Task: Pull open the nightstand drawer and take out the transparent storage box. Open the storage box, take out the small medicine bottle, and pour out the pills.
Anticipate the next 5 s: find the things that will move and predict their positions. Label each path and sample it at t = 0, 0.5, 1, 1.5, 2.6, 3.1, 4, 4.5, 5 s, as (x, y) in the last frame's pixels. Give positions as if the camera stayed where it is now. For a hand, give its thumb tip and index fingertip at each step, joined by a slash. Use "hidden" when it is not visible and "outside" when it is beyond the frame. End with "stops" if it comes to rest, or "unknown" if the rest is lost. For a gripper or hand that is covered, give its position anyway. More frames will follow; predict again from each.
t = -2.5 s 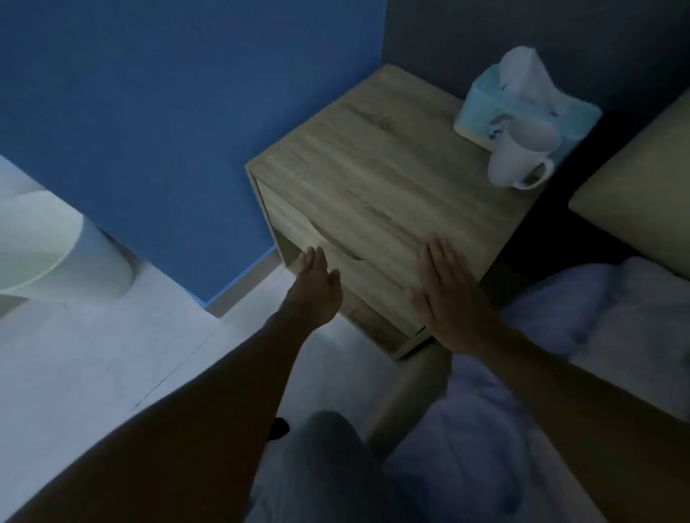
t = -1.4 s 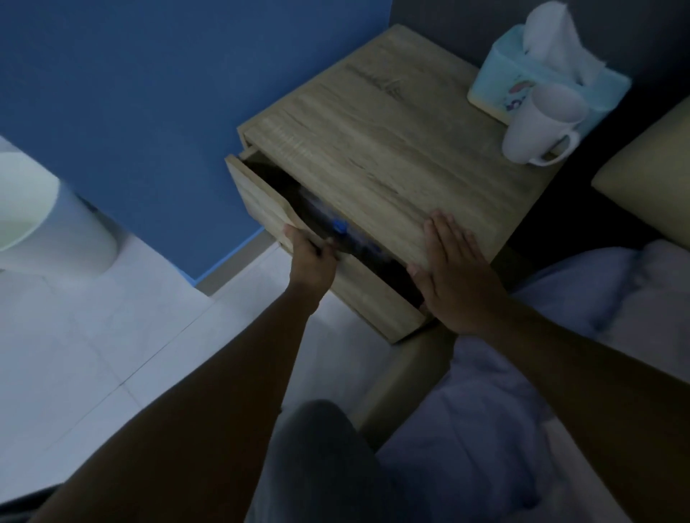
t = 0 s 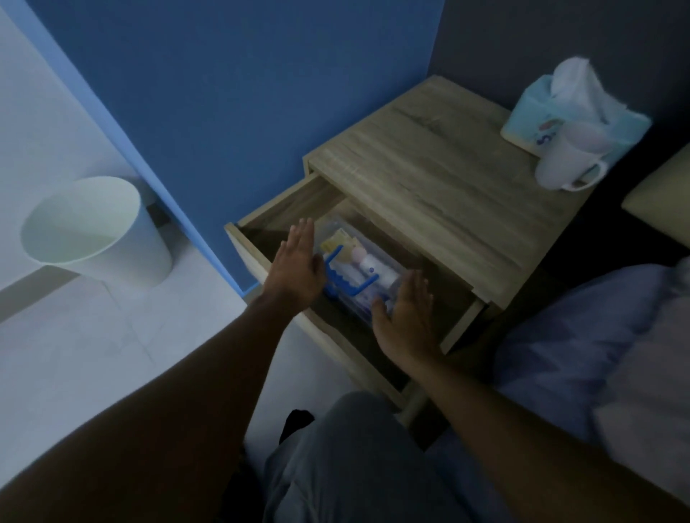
clear storage box with blue handle: (357, 273) (358, 276) (354, 208) (373, 130) (374, 127) (373, 124) (370, 123) (374, 125) (375, 134)
pink bottle cap: (358, 254) (354, 254) (354, 180) (370, 104) (376, 113) stops
left hand: (322, 256)/(309, 215) (327, 246)/(312, 226) (311, 156)/(289, 152) (306, 82)/(301, 92) (340, 142)/(334, 145) (349, 137)/(347, 150) (337, 177)/(317, 137) (338, 182)/(336, 123) (338, 182)/(337, 122)
right hand: (377, 295)/(409, 266) (392, 291)/(402, 284) (404, 227)/(411, 230) (427, 131)/(430, 143) (413, 133)/(438, 101) (398, 143)/(430, 107) (391, 168)/(420, 113) (475, 62)/(466, 34) (477, 108)/(494, 76)

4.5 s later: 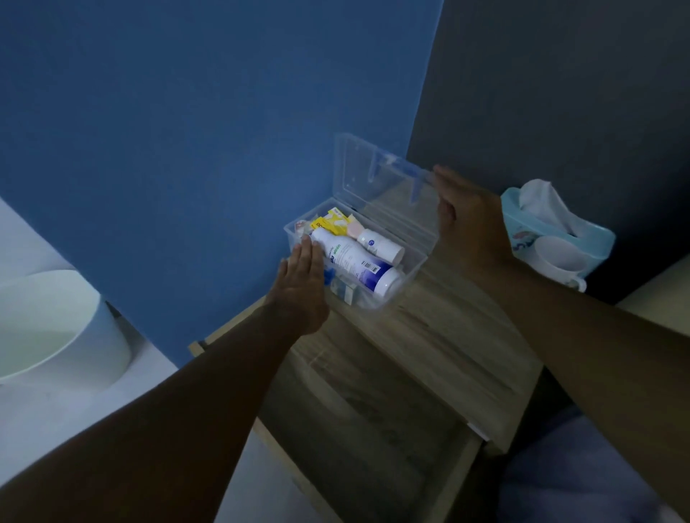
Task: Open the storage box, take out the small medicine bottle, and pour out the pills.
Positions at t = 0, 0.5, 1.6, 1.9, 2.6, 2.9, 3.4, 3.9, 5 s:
small clear medicine bottle: hidden hidden (371, 209) (404, 220) (489, 260) (483, 278) (475, 294) (461, 317) (460, 320)
pink bottle cap: (355, 229) (355, 229) (364, 206) (400, 215) (509, 245) (508, 271) (497, 280) (516, 275) (500, 344)
left hand: (316, 298)/(314, 238) (316, 296)/(315, 237) (318, 309)/(317, 238) (335, 270)/(325, 222) (481, 232)/(515, 249) (470, 255)/(507, 269) (470, 284)/(489, 294) (448, 319)/(458, 304) (472, 323)/(458, 302)
right hand: (451, 197)/(440, 171) (454, 225)/(467, 196) (355, 211)/(366, 200) (397, 219)/(398, 214) (520, 250)/(504, 239) (502, 253)/(506, 242) (494, 292)/(491, 279) (513, 292)/(505, 254) (495, 354)/(510, 336)

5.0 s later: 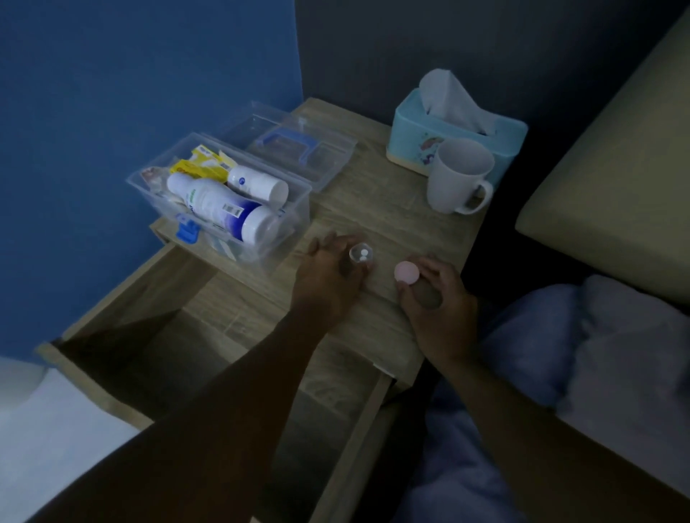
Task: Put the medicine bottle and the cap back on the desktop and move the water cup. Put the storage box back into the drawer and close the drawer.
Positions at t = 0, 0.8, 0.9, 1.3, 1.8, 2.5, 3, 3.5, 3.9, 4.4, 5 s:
clear storage box with blue handle: (221, 203) (221, 203) (221, 203) (221, 203) (221, 203) (221, 203) (221, 203) (221, 203) (221, 203) (225, 196) (209, 193)
white mug: (459, 176) (459, 176) (459, 176) (459, 176) (454, 172) (415, 189) (407, 207) (395, 207) stops
left hand: (370, 256)/(358, 234) (344, 293)/(323, 258) (345, 293)/(323, 256) (346, 294)/(326, 253) (346, 295)/(326, 254) (347, 294)/(326, 255) (347, 294)/(325, 254) (316, 314)/(309, 266) (167, 272)/(159, 224) (186, 248)/(164, 189) (183, 278)/(151, 218)
right hand: (399, 284)/(415, 262) (393, 285)/(429, 246) (421, 261)/(442, 227) (452, 177)/(493, 130) (430, 175)/(482, 146) (392, 200)/(434, 152) (384, 219)/(423, 179) (340, 210)/(379, 141) (302, 182)/(327, 155) (333, 134)/(344, 143) (259, 231)/(241, 174)

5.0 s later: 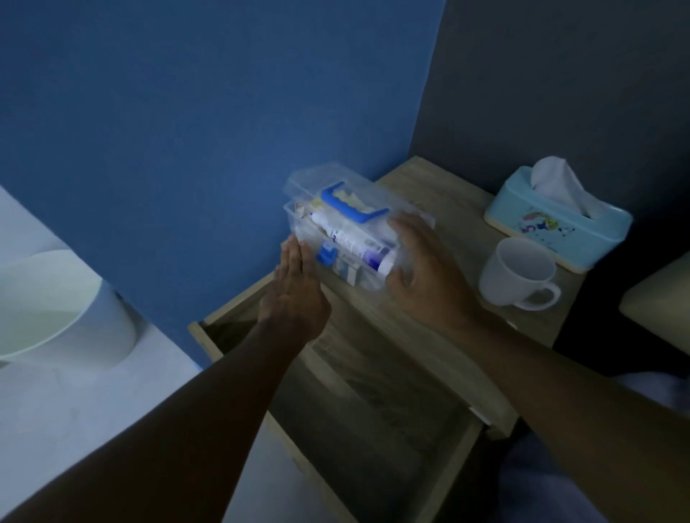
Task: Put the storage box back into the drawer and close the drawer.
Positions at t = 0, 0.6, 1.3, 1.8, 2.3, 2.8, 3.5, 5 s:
clear storage box with blue handle: (354, 229) (354, 228) (357, 225) (356, 225) (358, 233) (370, 254) (341, 373) (338, 381)
left hand: (312, 293)/(299, 240) (330, 258)/(321, 249) (350, 269)/(332, 241) (311, 245)/(307, 218) (320, 196)/(292, 188) (326, 208)/(298, 193) (289, 325)/(263, 314) (294, 362)/(284, 331)
right hand: (398, 269)/(394, 221) (381, 275)/(380, 245) (379, 276)/(375, 240) (377, 263)/(372, 241) (407, 223)/(425, 223) (431, 259)/(443, 258) (405, 396)/(414, 385) (386, 389)/(402, 359)

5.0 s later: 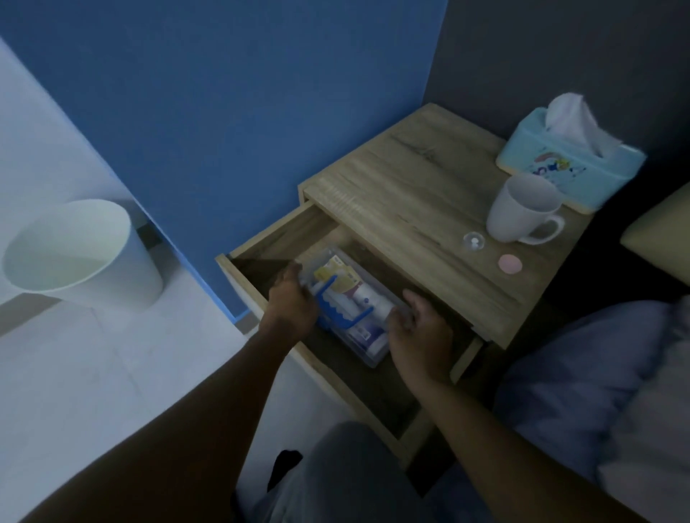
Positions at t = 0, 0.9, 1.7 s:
wooden nightstand drawer: (345, 329) (338, 320) (372, 292)
left hand: (312, 288)/(302, 262) (311, 346)/(272, 302) (376, 285)/(337, 254)
right hand: (395, 308)/(410, 284) (474, 331)/(467, 295) (476, 325)/(467, 290)

